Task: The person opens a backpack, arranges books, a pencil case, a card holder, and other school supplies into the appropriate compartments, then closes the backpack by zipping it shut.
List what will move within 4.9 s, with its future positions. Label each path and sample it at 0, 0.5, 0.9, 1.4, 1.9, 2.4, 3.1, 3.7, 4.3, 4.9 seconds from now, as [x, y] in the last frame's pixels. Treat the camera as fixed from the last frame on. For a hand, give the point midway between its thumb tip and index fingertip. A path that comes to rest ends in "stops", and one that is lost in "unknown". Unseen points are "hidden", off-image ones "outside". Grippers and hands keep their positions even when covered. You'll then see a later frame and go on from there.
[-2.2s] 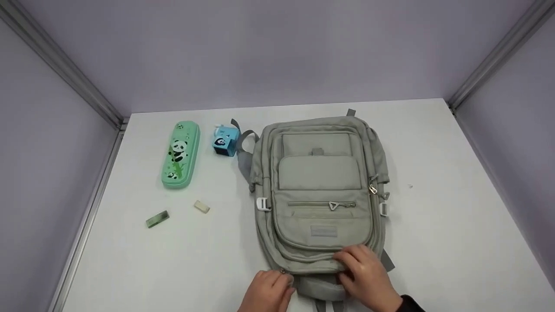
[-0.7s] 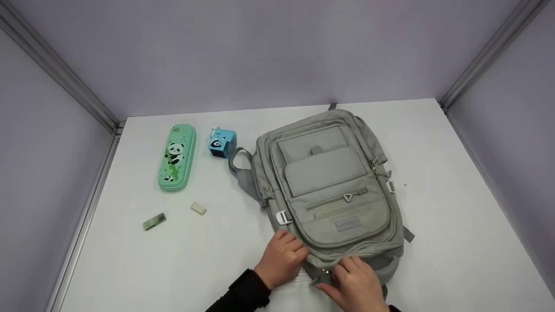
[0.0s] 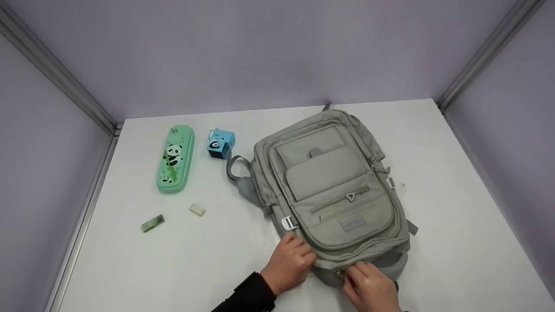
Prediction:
gray-green backpack: [330, 192] [330, 194] [323, 194] [314, 195] [314, 195] [314, 194] [308, 198] [304, 202] stops

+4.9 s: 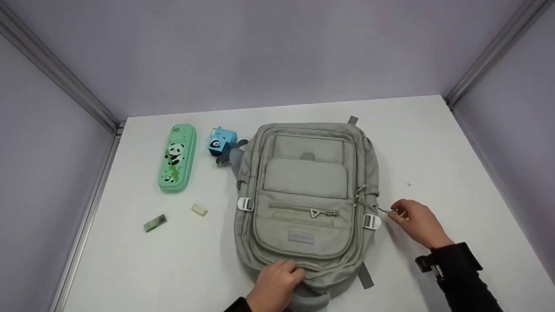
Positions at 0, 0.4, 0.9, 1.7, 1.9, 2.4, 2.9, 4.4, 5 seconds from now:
gray-green backpack: [308, 205] [310, 191] [310, 193] stops
left hand: [299, 275] [314, 254] [311, 258] [292, 261] [292, 261] [291, 259] [292, 260] [341, 261] [362, 259]
right hand: [389, 211] [385, 214] [380, 210] [374, 191] [375, 197] [370, 234] [352, 258] [373, 244] [364, 225]

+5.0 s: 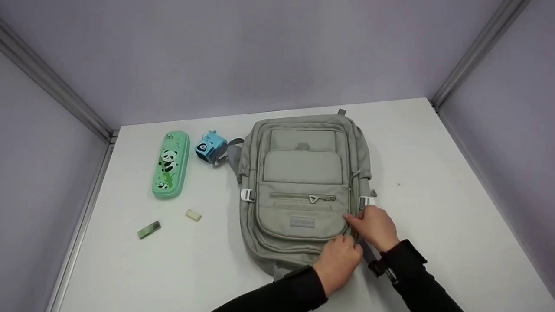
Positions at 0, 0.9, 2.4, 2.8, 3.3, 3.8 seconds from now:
left hand: [352, 251] [281, 259] [268, 245] [269, 241] [247, 194] [243, 171]
right hand: [354, 219] [364, 214] [288, 251] [298, 249] [308, 248] [311, 247]

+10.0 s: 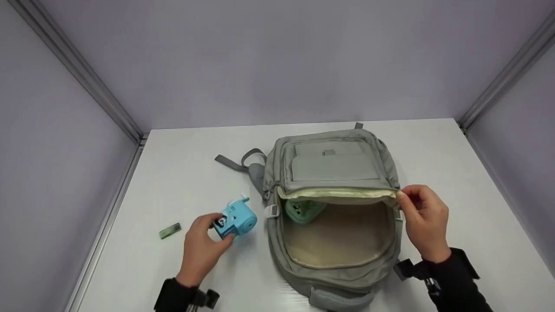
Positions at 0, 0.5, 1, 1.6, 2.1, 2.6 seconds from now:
blue panda pencil sharpener: [236, 218] [339, 245] [358, 214] [367, 206] [358, 214] hidden
left hand: [231, 222] [328, 251] [353, 227] [354, 227] [300, 234] [267, 187]
right hand: [399, 192] [400, 191] [399, 191] [399, 192] [399, 201] [387, 236]

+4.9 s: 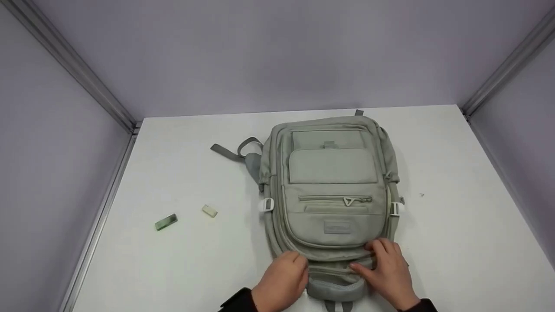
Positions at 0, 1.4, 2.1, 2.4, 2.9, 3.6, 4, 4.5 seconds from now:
left hand: [308, 268] [294, 249] [296, 249] [296, 249] [294, 249] [304, 254] [364, 256] [368, 254]
right hand: [358, 256] [314, 270] [338, 262] [370, 257] [399, 239] [406, 228] [404, 228] [406, 223]

